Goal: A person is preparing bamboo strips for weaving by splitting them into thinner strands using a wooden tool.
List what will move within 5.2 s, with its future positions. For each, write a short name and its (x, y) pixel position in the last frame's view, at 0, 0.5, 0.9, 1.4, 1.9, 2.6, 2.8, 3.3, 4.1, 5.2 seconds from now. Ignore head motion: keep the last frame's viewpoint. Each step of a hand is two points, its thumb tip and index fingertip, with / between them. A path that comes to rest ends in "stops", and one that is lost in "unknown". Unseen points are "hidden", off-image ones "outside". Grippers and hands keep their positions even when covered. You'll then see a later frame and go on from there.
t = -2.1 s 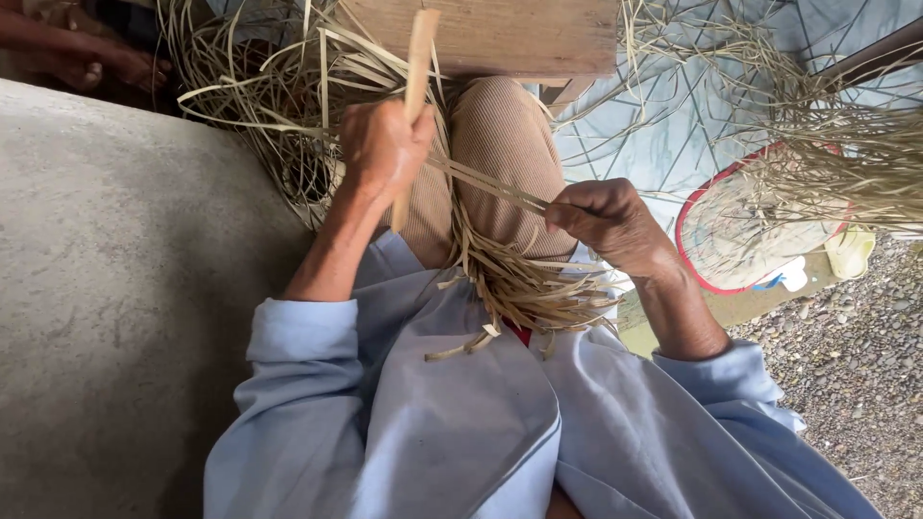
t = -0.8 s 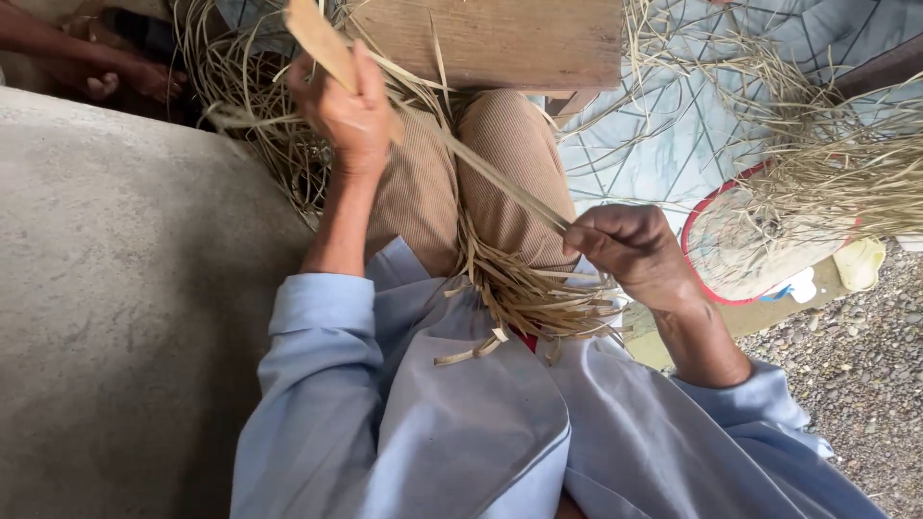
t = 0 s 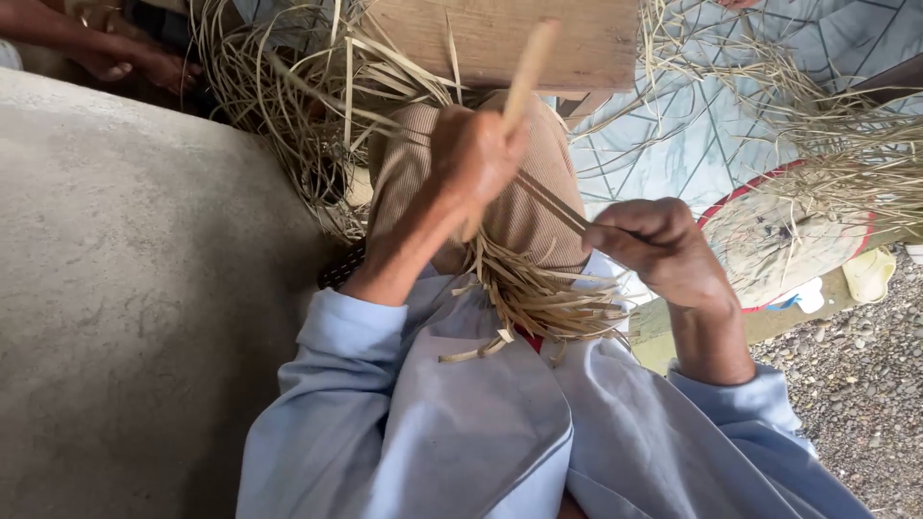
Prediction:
flat wooden splitting tool: (509, 127) (485, 138) (547, 149) (205, 40) (564, 171) (365, 95) (330, 73) (542, 241) (362, 70) (427, 118)
long thin bamboo strips: (534, 187) (511, 178) (520, 178) (413, 110) (540, 182) (485, 178) (466, 168) (552, 189) (483, 157) (508, 166)
left hand: (523, 129)/(514, 154) (508, 141)/(498, 162) (554, 161)/(538, 179) (234, 50)/(207, 76) (592, 180)/(555, 201) (382, 92)/(378, 103) (354, 65)/(336, 103) (577, 178)/(575, 198) (394, 59)/(393, 70) (455, 115)/(438, 139)
right hand: (595, 231)/(591, 252) (612, 179)/(615, 146) (537, 203)/(534, 216) (586, 186)/(583, 195) (557, 200)/(570, 219) (614, 238)/(615, 257) (594, 230)/(595, 244) (578, 196)/(572, 201) (567, 233)/(560, 237) (660, 186)/(670, 148)

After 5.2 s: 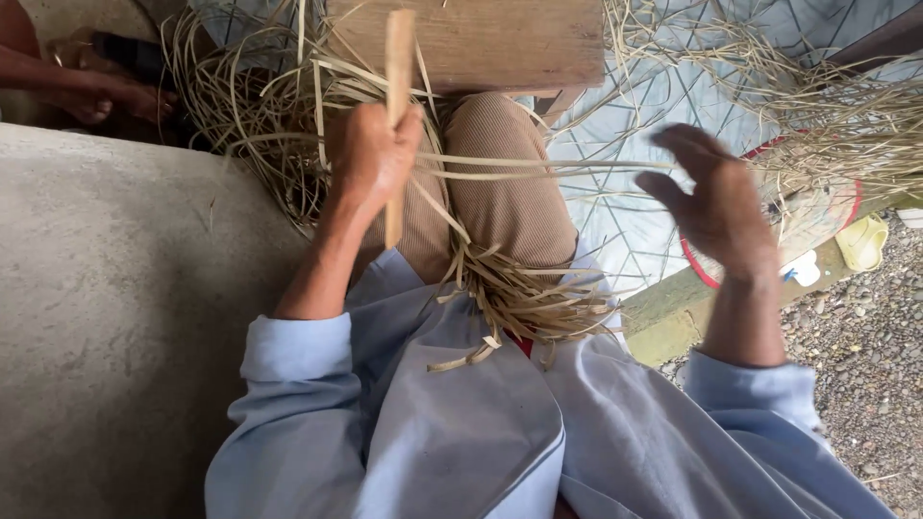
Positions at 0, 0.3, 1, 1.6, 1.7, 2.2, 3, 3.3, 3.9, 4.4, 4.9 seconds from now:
flat wooden splitting tool: (397, 127) (467, 138) (493, 124) (288, 103) (283, 95) (458, 204) (445, 161) (492, 160) (389, 138) (498, 151) (370, 116)
long thin bamboo strips: (483, 167) (474, 173) (495, 169) (443, 187) (441, 163) (482, 174) (470, 211) (477, 215) (429, 181) (428, 167) (452, 184)
left hand: (424, 121)/(410, 147) (495, 128)/(464, 161) (521, 116)/(495, 142) (323, 60)/(314, 58) (310, 74)/(297, 63) (484, 152)/(484, 161) (472, 172)/(442, 200) (514, 170)/(490, 182) (412, 133)/(397, 159) (513, 151)/(493, 171) (381, 102)/(379, 130)
right hand: (633, 174)/(640, 135) (484, 190)/(488, 203) (510, 182)/(520, 201) (592, 223)/(584, 245) (578, 206)/(567, 228) (509, 177)/(506, 190) (499, 233)/(495, 246) (507, 227)/(512, 251) (588, 178)/(599, 132) (493, 208)/(516, 223) (546, 234)/(547, 253)

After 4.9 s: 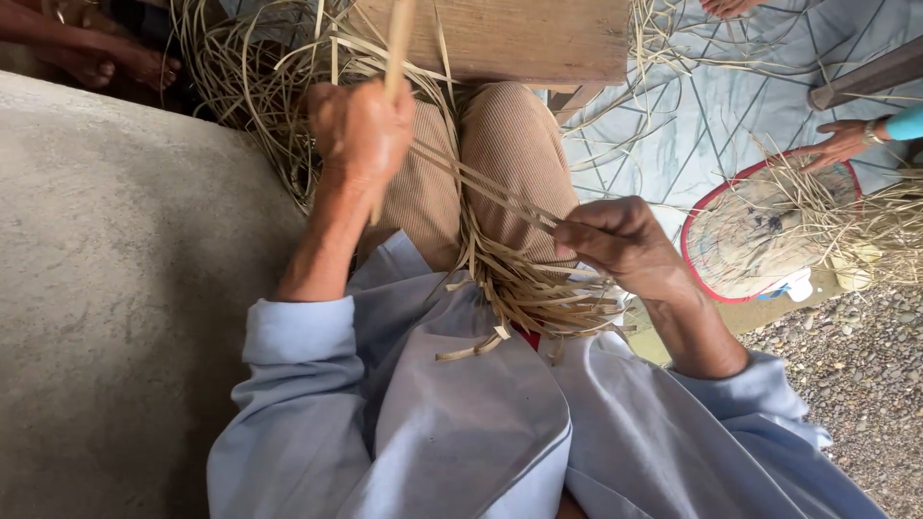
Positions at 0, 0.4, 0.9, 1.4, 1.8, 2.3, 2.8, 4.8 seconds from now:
flat wooden splitting tool: (389, 101) (331, 102) (430, 157) (341, 61) (531, 161) (422, 134) (478, 159) (346, 108)
long thin bamboo strips: (469, 176) (483, 151) (498, 173) (469, 165) (500, 205) (551, 108) (562, 215) (628, 93)
left hand: (402, 87)/(397, 116) (367, 91)/(318, 28) (462, 114)/(466, 156) (375, 57)/(366, 63) (542, 181)/(520, 190) (446, 120)/(440, 163) (503, 146)/(485, 184) (379, 97)/(380, 106)
right hand: (561, 234)/(561, 254) (567, 203)/(562, 222) (539, 212)/(535, 230) (552, 241)/(543, 247) (535, 235)/(539, 262) (684, 187)/(683, 144) (489, 191)/(496, 175) (802, 21)/(815, 10)

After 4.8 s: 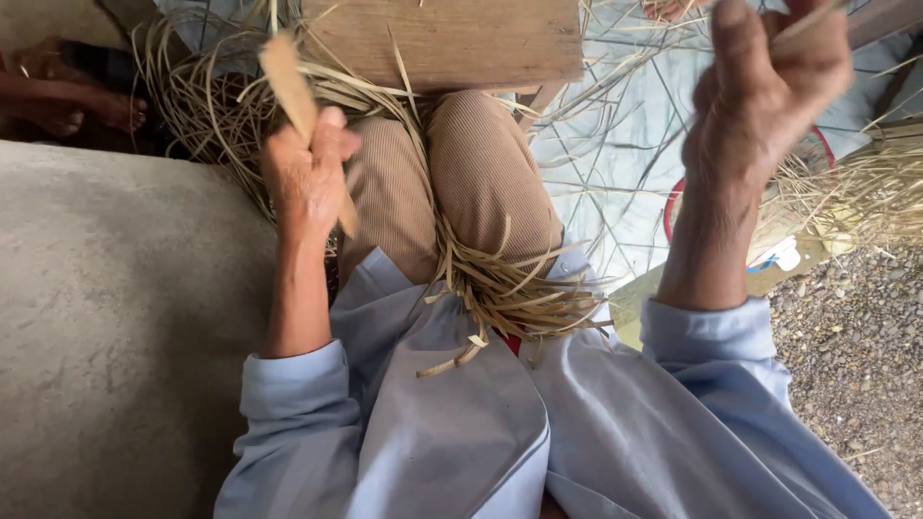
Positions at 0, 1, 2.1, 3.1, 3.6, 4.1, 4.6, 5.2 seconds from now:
flat wooden splitting tool: (309, 133) (328, 191) (418, 193) (429, 211) (356, 196) (366, 188) (412, 175) (442, 37)
long thin bamboo strips: (577, 89) (422, 181) (477, 193) (483, 196) (444, 185) (447, 185) (456, 179) (518, 110)
left hand: (340, 119)/(343, 126) (359, 202)/(360, 195) (428, 199)/(422, 206) (453, 202)/(462, 208) (415, 195)/(407, 185) (425, 182)/(433, 168) (443, 175)/(428, 171) (474, 30)/(474, 9)
right hand: (731, 3)/outside (653, 119)/(691, 122) (608, 140)/(604, 117) (518, 198)/(494, 188) (480, 211)/(476, 215) (474, 203)/(465, 215) (482, 194)/(470, 193) (529, 141)/(528, 137)

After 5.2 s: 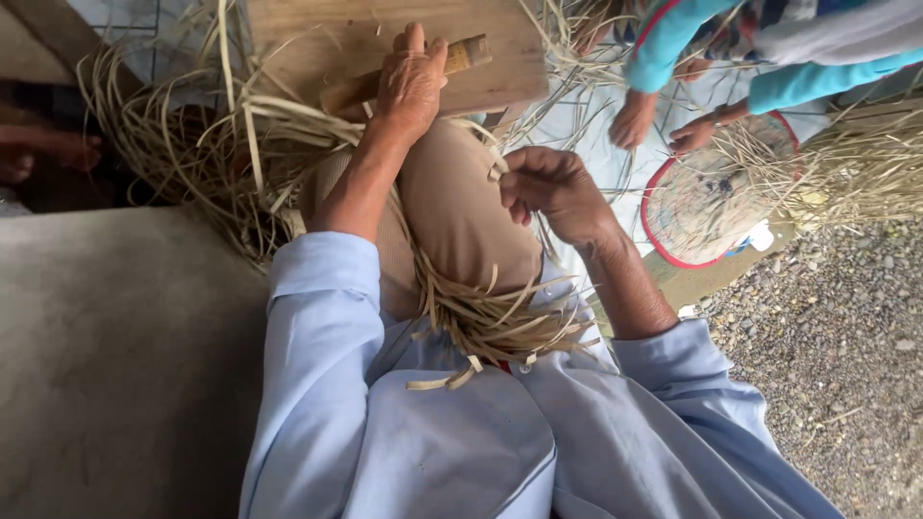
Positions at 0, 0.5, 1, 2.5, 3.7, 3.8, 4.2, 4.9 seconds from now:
flat wooden splitting tool: (405, 76) (400, 68) (419, 186) stops
long thin bamboo strips: (490, 151) (481, 146) (468, 210) (462, 272) stops
left hand: (437, 63)/(435, 43) (440, 75)/(428, 30) (486, 226)/(469, 226) (473, 290)/(464, 282) (473, 287)/(465, 278) (473, 287)/(466, 278) (478, 291)/(471, 282) (481, 290)/(474, 279)
right hand: (505, 181)/(503, 177) (501, 173)/(499, 170) (484, 225)/(486, 216) (479, 285)/(478, 271) stops

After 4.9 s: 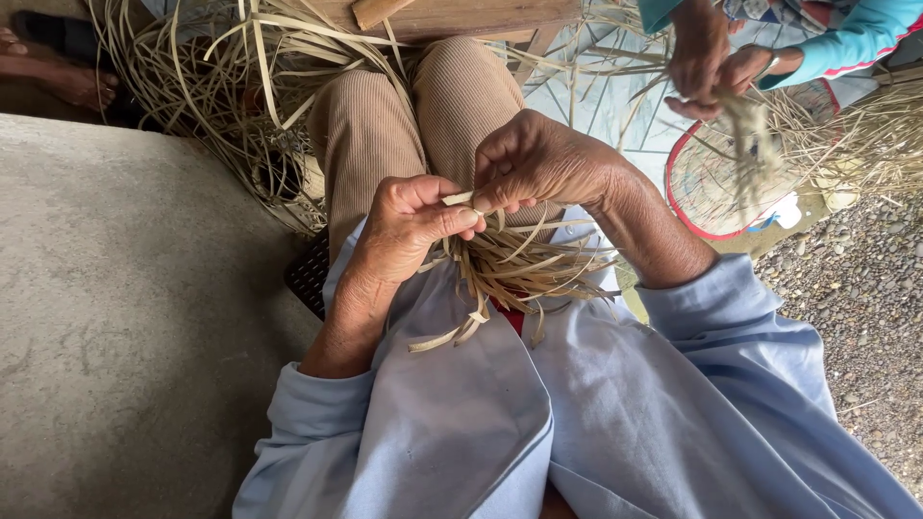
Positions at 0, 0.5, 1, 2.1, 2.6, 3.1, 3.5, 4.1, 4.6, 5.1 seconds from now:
long thin bamboo strips: (461, 200) (457, 200) (457, 193) (452, 183) (447, 181) (476, 188) (487, 198) (488, 191) stops
left hand: (481, 219)/(474, 208) (476, 218)/(472, 203) (475, 211)/(472, 200) (467, 201)/(468, 194) (463, 198)/(460, 195) (458, 199)/(458, 195) (471, 210)/(468, 206) (477, 204)/(475, 204) (485, 192)/(485, 208) (481, 200)/(476, 209)
right hand: (481, 215)/(482, 198) (478, 214)/(478, 198) (477, 206)/(479, 193) (467, 198)/(470, 189) (467, 188)/(465, 179) (487, 177)/(494, 164) (515, 143)/(517, 130) (489, 185)/(484, 186) (494, 180)/(489, 183) (490, 188)/(486, 181)

